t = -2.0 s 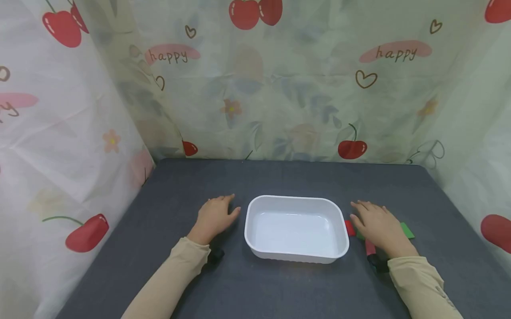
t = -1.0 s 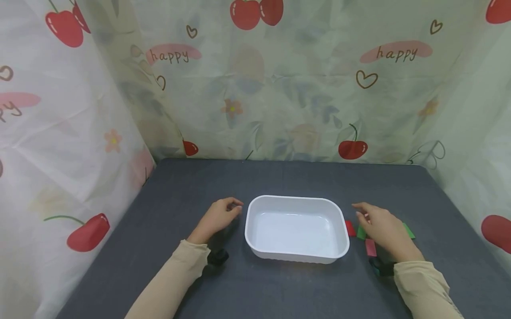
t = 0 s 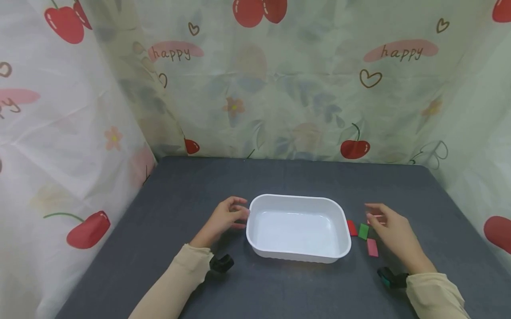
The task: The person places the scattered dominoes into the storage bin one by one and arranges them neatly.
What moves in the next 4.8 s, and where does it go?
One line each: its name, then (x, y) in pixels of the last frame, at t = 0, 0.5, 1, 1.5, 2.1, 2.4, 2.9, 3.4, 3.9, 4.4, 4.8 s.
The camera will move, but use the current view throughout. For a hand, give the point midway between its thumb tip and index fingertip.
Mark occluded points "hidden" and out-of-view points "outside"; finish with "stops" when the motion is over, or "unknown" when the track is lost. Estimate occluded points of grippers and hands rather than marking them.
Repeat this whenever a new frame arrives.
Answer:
right hand: (360, 209) (369, 215) (378, 216) (400, 216) (407, 213) (405, 216) (402, 221) (400, 225) (399, 227) (401, 227) (404, 226)

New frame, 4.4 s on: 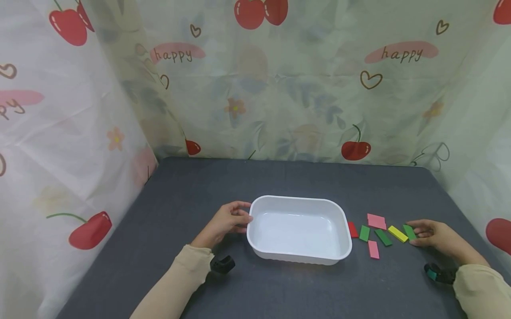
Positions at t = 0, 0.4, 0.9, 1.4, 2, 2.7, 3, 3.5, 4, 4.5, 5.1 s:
light green domino: (410, 232) (413, 230) (415, 230) (409, 225) (388, 214) (358, 212) (341, 215) (316, 223) (291, 229) (279, 228) (271, 232)
right hand: (402, 229) (405, 228) (407, 228) (402, 222) (380, 211) (351, 208) (337, 212) (314, 220) (292, 226) (280, 226) (272, 231)

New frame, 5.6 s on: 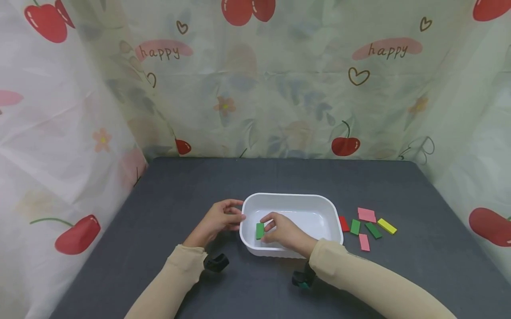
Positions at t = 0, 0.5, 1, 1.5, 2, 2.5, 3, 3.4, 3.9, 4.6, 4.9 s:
right hand: (261, 229) (259, 229) (259, 230) (258, 231) (256, 230) (255, 230) (256, 230) (259, 226) (276, 212) (328, 180) (343, 178)

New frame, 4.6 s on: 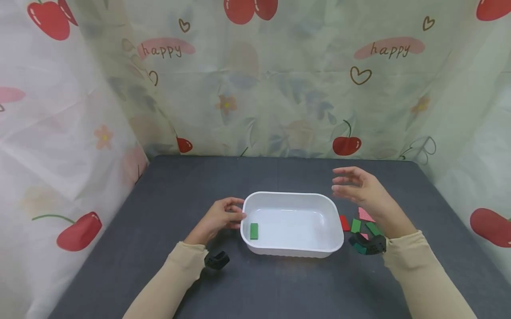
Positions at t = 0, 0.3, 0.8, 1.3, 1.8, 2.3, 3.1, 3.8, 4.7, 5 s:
light green domino: (356, 226) (356, 226) (356, 226) (356, 226) (356, 226) (356, 226) (355, 227) (356, 224) (362, 220) (362, 216)
right hand: (329, 179) (344, 178) (352, 189) (354, 202) (355, 215) (354, 220) (352, 225) (353, 223) (358, 217) (357, 215)

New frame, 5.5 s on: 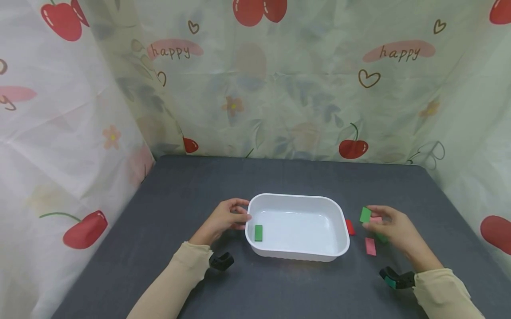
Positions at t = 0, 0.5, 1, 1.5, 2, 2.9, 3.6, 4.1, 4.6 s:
light green domino: (365, 215) (356, 213) (336, 214) (317, 217) (299, 222) (279, 227) (273, 227) (268, 229) (267, 230)
right hand: (360, 214) (350, 211) (333, 212) (315, 216) (298, 220) (278, 225) (273, 226) (269, 228) (269, 229)

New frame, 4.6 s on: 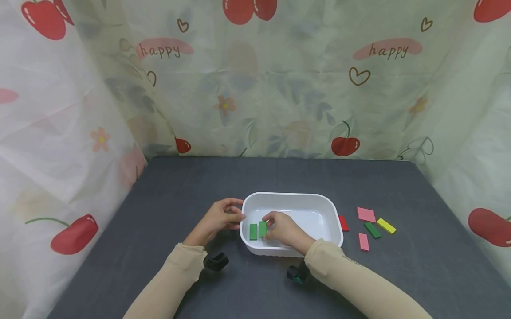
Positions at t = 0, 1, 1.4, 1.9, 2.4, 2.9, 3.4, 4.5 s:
right hand: (263, 228) (263, 229) (262, 229) (262, 229) (262, 230) (262, 230) (262, 229) (273, 219)

